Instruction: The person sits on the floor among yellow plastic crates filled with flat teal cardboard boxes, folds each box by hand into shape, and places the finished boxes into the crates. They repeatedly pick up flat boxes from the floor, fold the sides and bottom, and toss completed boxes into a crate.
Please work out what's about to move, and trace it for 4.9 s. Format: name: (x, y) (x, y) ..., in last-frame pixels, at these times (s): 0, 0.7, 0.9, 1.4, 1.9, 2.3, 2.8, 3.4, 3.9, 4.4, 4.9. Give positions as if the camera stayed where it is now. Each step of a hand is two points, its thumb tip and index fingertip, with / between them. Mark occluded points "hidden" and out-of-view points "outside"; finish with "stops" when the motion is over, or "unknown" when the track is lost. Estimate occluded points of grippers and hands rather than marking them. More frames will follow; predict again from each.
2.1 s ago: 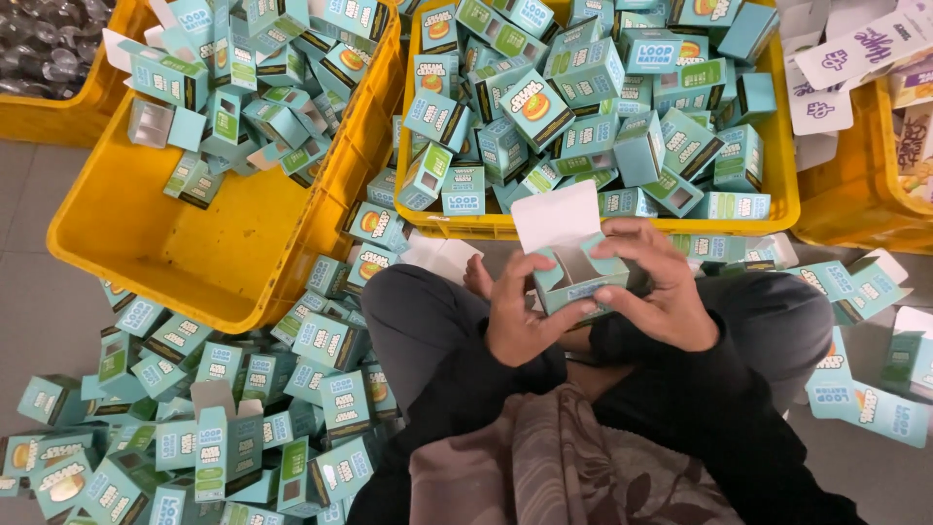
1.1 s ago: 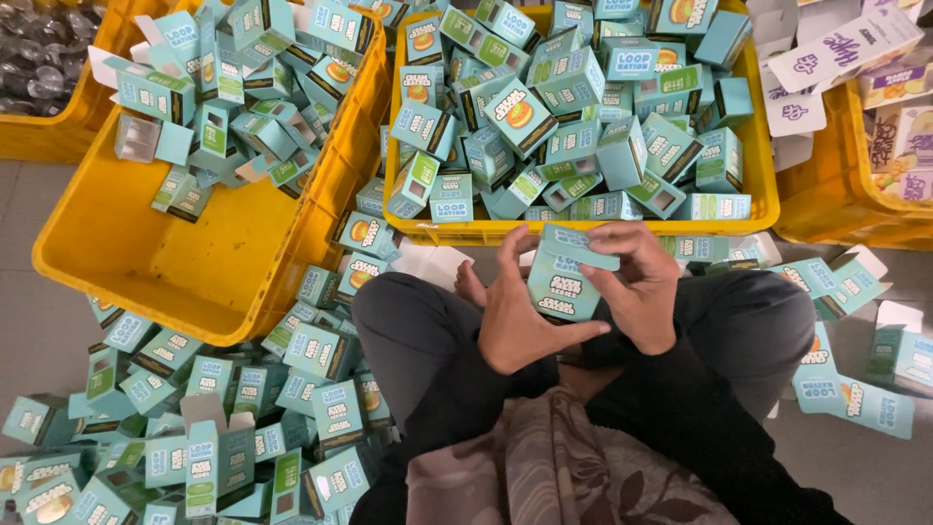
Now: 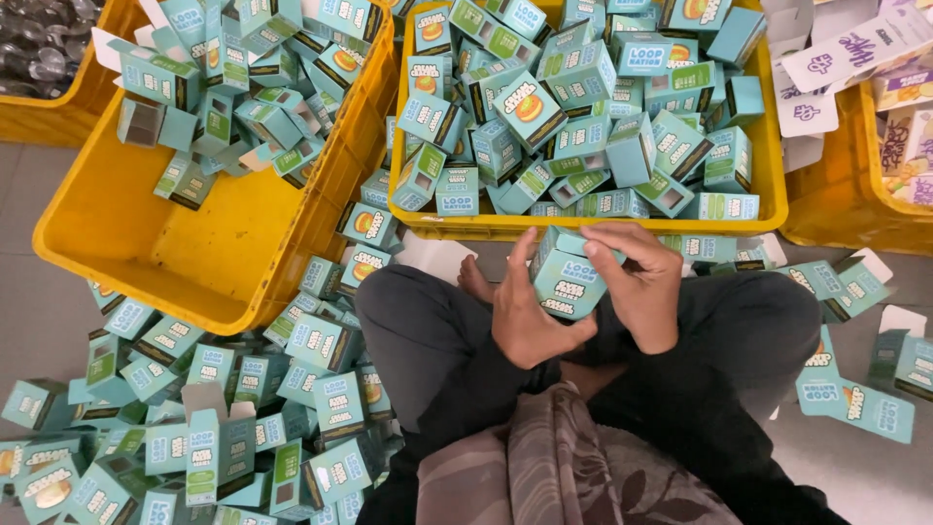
teal cardboard box: (570, 274) (546, 308) (549, 312) (479, 130) (464, 118) stops
teal cardboard box: (818, 370) (818, 370) (818, 370) (818, 370) (818, 370) (817, 335) (798, 335) (808, 342) stops
left hand: (592, 311)/(531, 224) (573, 344)/(521, 264) (574, 342)/(532, 271) (492, 154)/(438, 125) (643, 258)/(629, 278) (638, 252)/(609, 286) (619, 266)/(599, 299) (645, 271)/(615, 298) (645, 270)/(619, 289) (647, 273)/(620, 292) (667, 279)/(658, 249)
right hand: (586, 243)/(584, 231) (556, 304)/(551, 281) (569, 301)/(565, 278) (588, 314)/(593, 283) (862, 337)/(882, 315) (793, 364)/(857, 345) (760, 344)/(815, 333) outside outside outside outside

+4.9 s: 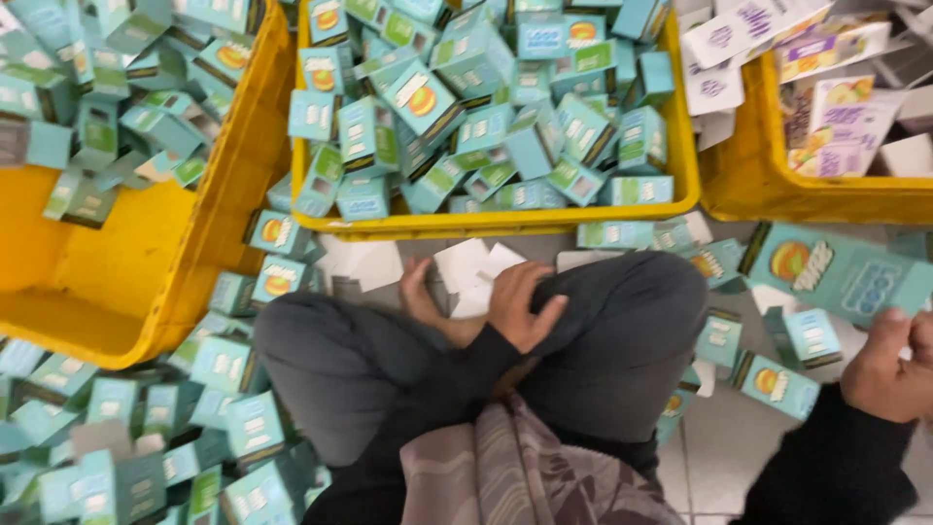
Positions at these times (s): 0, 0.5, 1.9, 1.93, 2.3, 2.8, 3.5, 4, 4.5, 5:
teal cardboard box: (834, 274) (286, 253) (238, 243) (238, 245) (245, 246) (243, 245) (241, 244) (276, 253) (309, 275) (297, 283)
white paper insert: hidden hidden (457, 273) (457, 273) (452, 284) (446, 280) (434, 266) (372, 239) (364, 262) (380, 248)
left hand: (561, 300)/(550, 270) (340, 262)/(267, 230) (290, 253)/(256, 242) (291, 254)/(257, 242) (293, 254)/(259, 241) (293, 253)/(258, 242) (293, 253)/(258, 242) (276, 258)/(282, 247) (321, 269)/(327, 261) (325, 276)/(329, 266)
right hand: (891, 318)/(879, 345) (419, 254)/(415, 251) (438, 289)/(465, 252) (438, 289)/(464, 252) (451, 275)/(459, 266) (457, 272)/(452, 254) (451, 268)/(454, 260) (400, 234)/(403, 225) (364, 244)/(362, 247) (354, 249)/(350, 230)

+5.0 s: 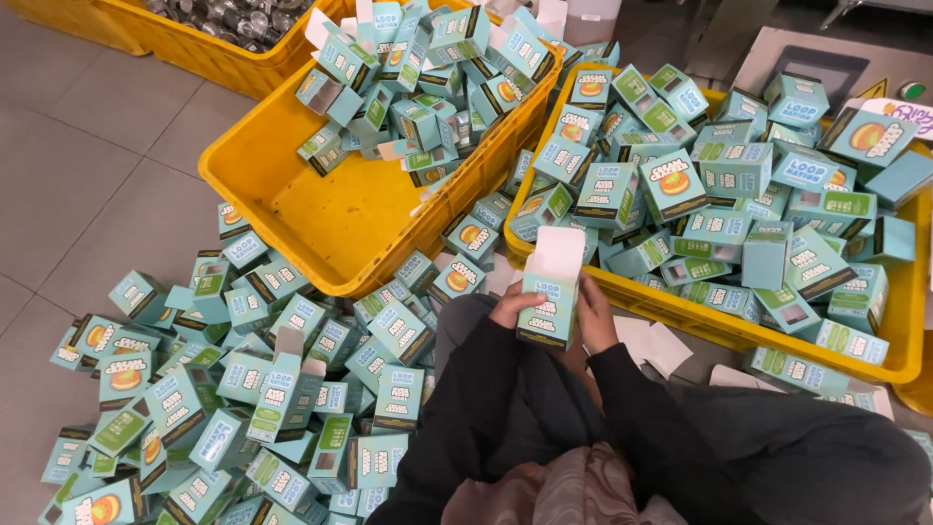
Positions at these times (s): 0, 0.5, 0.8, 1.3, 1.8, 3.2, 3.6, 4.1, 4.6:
teal cardboard box: (548, 299) (540, 277) (541, 267) (545, 269) (544, 269) (563, 271) (560, 286) (561, 284) (557, 279)
white paper insert: (601, 294) (615, 288) (646, 279) (606, 291) outside (678, 328) hidden hidden hidden
left hand: (541, 299)/(543, 291) (549, 290)/(534, 264) (557, 302)/(530, 262) (553, 301)/(525, 262) (548, 302)/(526, 261) (562, 298)/(541, 259) (552, 304)/(550, 272) stops
right hand: (573, 285)/(570, 267) (609, 295)/(626, 272) (629, 300)/(670, 267) (608, 306)/(627, 277) outside (668, 344)/(710, 316) (584, 302)/(572, 280) (582, 281)/(578, 274) (574, 290)/(556, 280)

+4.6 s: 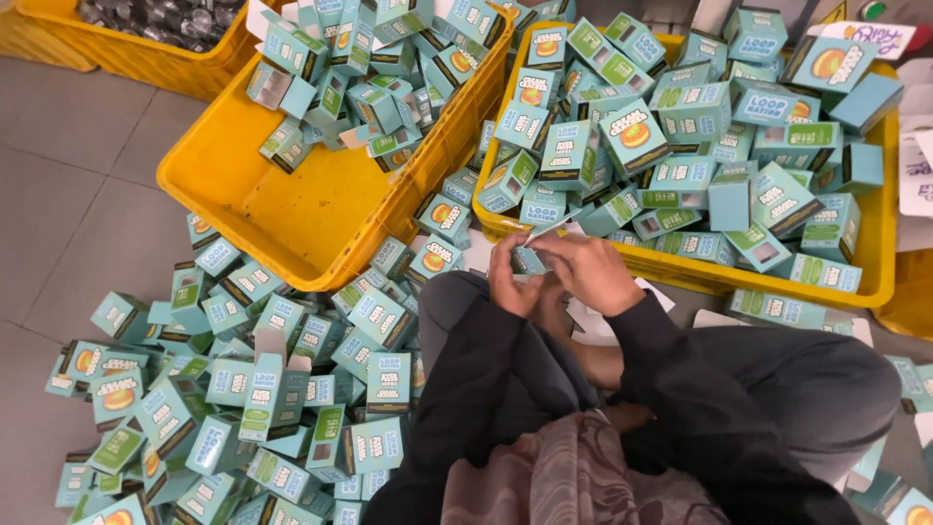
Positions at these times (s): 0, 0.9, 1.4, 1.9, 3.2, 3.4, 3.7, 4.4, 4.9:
teal cardboard box: (536, 248) (540, 248) (530, 237) (533, 239) (571, 250) (604, 257) (630, 290) (610, 314) (610, 263)
left hand: (541, 270)/(527, 239) (546, 262)/(515, 235) (542, 257)/(508, 231) (543, 257)/(511, 230) (580, 274)/(547, 240) (607, 284)/(578, 244) (634, 303)/(593, 254) (608, 302)/(601, 289) (622, 307)/(577, 220)
right hand: (554, 256)/(534, 248) (548, 259)/(536, 240) (767, 286)/(787, 261) unknown

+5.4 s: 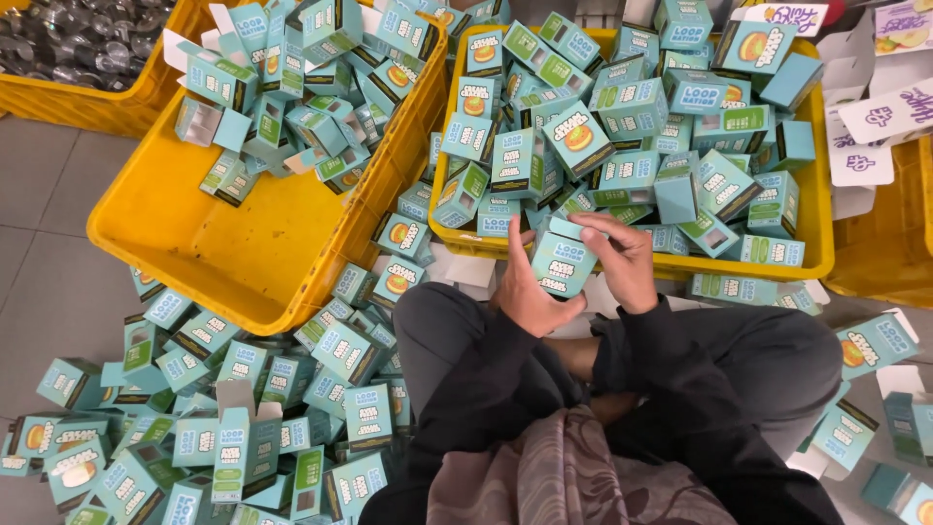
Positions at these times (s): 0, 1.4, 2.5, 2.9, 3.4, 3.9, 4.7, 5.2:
teal cardboard box: (563, 258) (549, 275) (477, 63) stops
teal cardboard box: (843, 435) (843, 435) (843, 435) (843, 435) (831, 407) (840, 397) (877, 301) (914, 407)
left hand: (578, 296)/(512, 218) (554, 307)/(506, 225) (486, 262)/(480, 243) (481, 273)/(469, 251) (490, 273)/(477, 251) (502, 271)/(489, 250) stops
right hand: (581, 232)/(575, 223) (547, 270)/(540, 242) (811, 403)/(860, 390) (811, 384)/(821, 377) (808, 399)/(870, 407) (807, 398)/(868, 401) (895, 301)/(932, 310) (897, 393)/outside

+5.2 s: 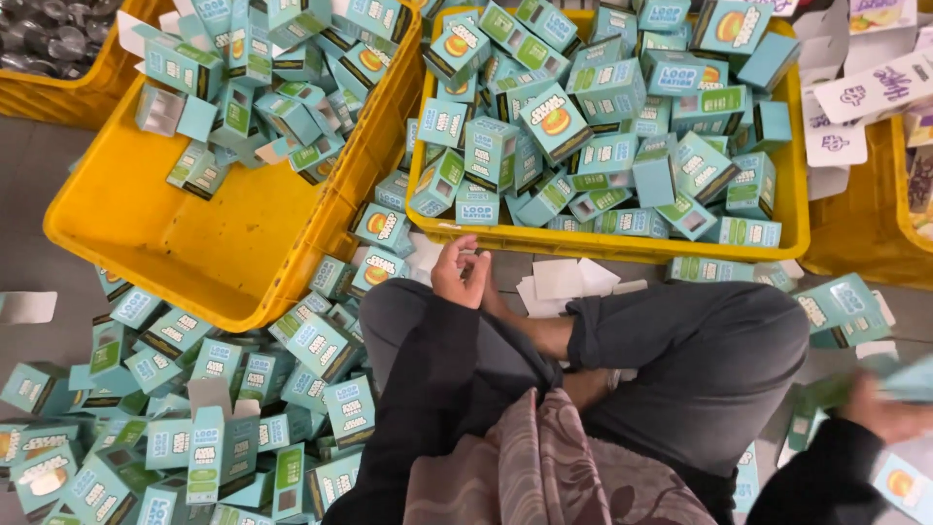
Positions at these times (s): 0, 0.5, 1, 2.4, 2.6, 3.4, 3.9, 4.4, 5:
teal cardboard box: (892, 385) (565, 337) (502, 281) (395, 229) (395, 230) (399, 232) (399, 233) (528, 225) (574, 223)
white paper insert: hidden hidden hidden (563, 220) (584, 205) (779, 299) (774, 306) (790, 250) (577, 240)
left hand: (485, 258)/(473, 241) (584, 356)/(555, 277) (553, 314)/(467, 248) (434, 248)/(380, 231) (433, 248)/(379, 231) (430, 252)/(382, 232) (431, 254)/(385, 234) (538, 253)/(503, 214) (546, 246)/(544, 217)
right hand: (877, 371)/outside (585, 329)/(573, 264) (554, 294)/(533, 278) (578, 234)/(586, 155) (601, 227)/(611, 140) (785, 332)/(790, 328) (779, 322)/(797, 299) (791, 281)/(830, 244) (593, 256)/(565, 228)

